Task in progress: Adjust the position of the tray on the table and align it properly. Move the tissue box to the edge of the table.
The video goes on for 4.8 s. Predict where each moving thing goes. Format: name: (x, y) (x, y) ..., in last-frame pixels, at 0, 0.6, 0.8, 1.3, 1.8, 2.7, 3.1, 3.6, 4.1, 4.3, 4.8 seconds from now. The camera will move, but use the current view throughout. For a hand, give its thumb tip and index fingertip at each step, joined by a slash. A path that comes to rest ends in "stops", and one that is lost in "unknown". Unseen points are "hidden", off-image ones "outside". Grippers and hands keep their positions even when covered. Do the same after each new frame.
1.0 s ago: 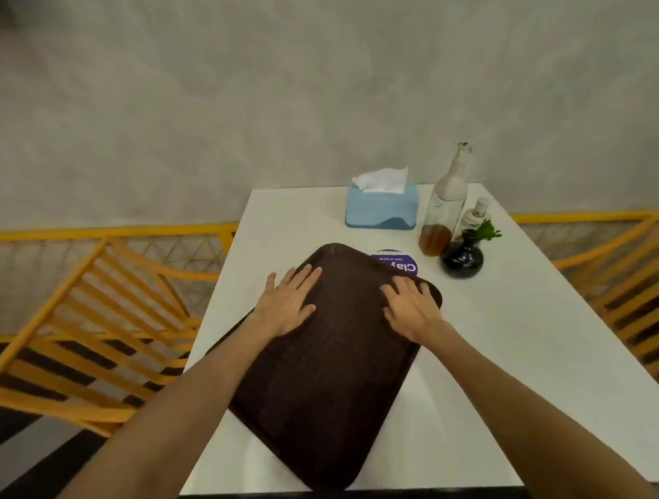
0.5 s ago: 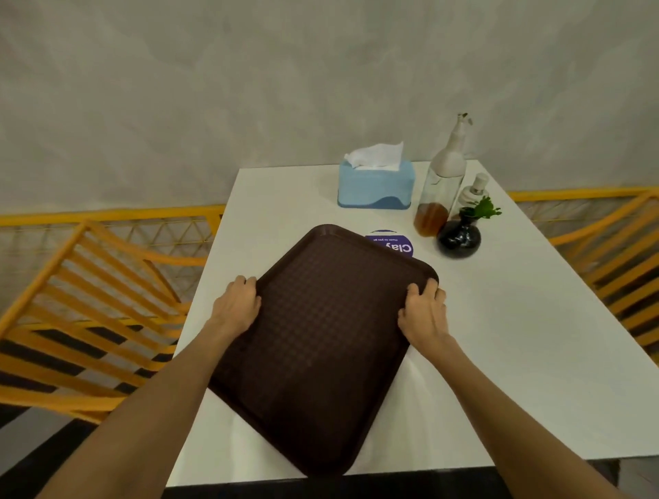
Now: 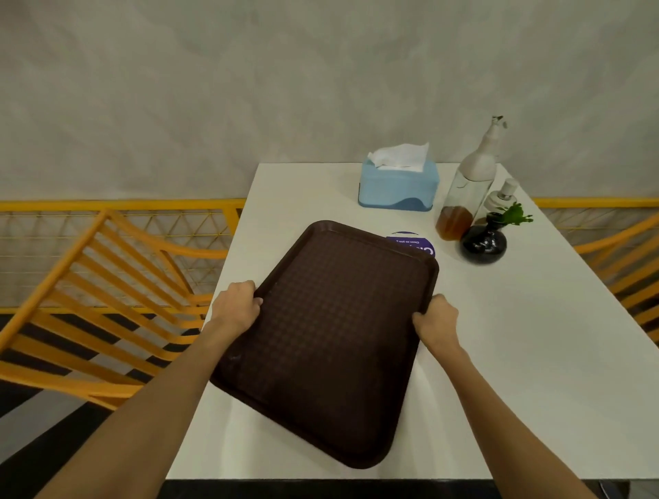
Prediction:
dark brown tray: (329, 327) (313, 302) (309, 295) (309, 291) (312, 291) (306, 283) stops
light blue tissue box: (398, 182) (398, 182) (398, 182) (398, 182) (398, 182) (395, 180) (391, 182) (324, 179) (290, 166) (288, 162) (288, 159)
left hand: (258, 295)/(250, 295) (231, 298)/(222, 304) (227, 294)/(219, 299) (227, 291)/(216, 295) (241, 254)/(230, 248) (372, 161)/(352, 163) (371, 169)/(363, 178) (304, 167)/(301, 175) (270, 153)/(268, 162) (268, 148)/(267, 158) (268, 145)/(267, 156)
right hand: (423, 315)/(429, 306) (377, 280)/(383, 274) (368, 271)/(375, 265) (364, 266)/(370, 259) (374, 262)/(386, 247) (416, 170)/(439, 167) (411, 171)/(429, 173) (342, 164)/(360, 165) (298, 152)/(324, 151) (294, 148)/(322, 147) (293, 146)/(320, 145)

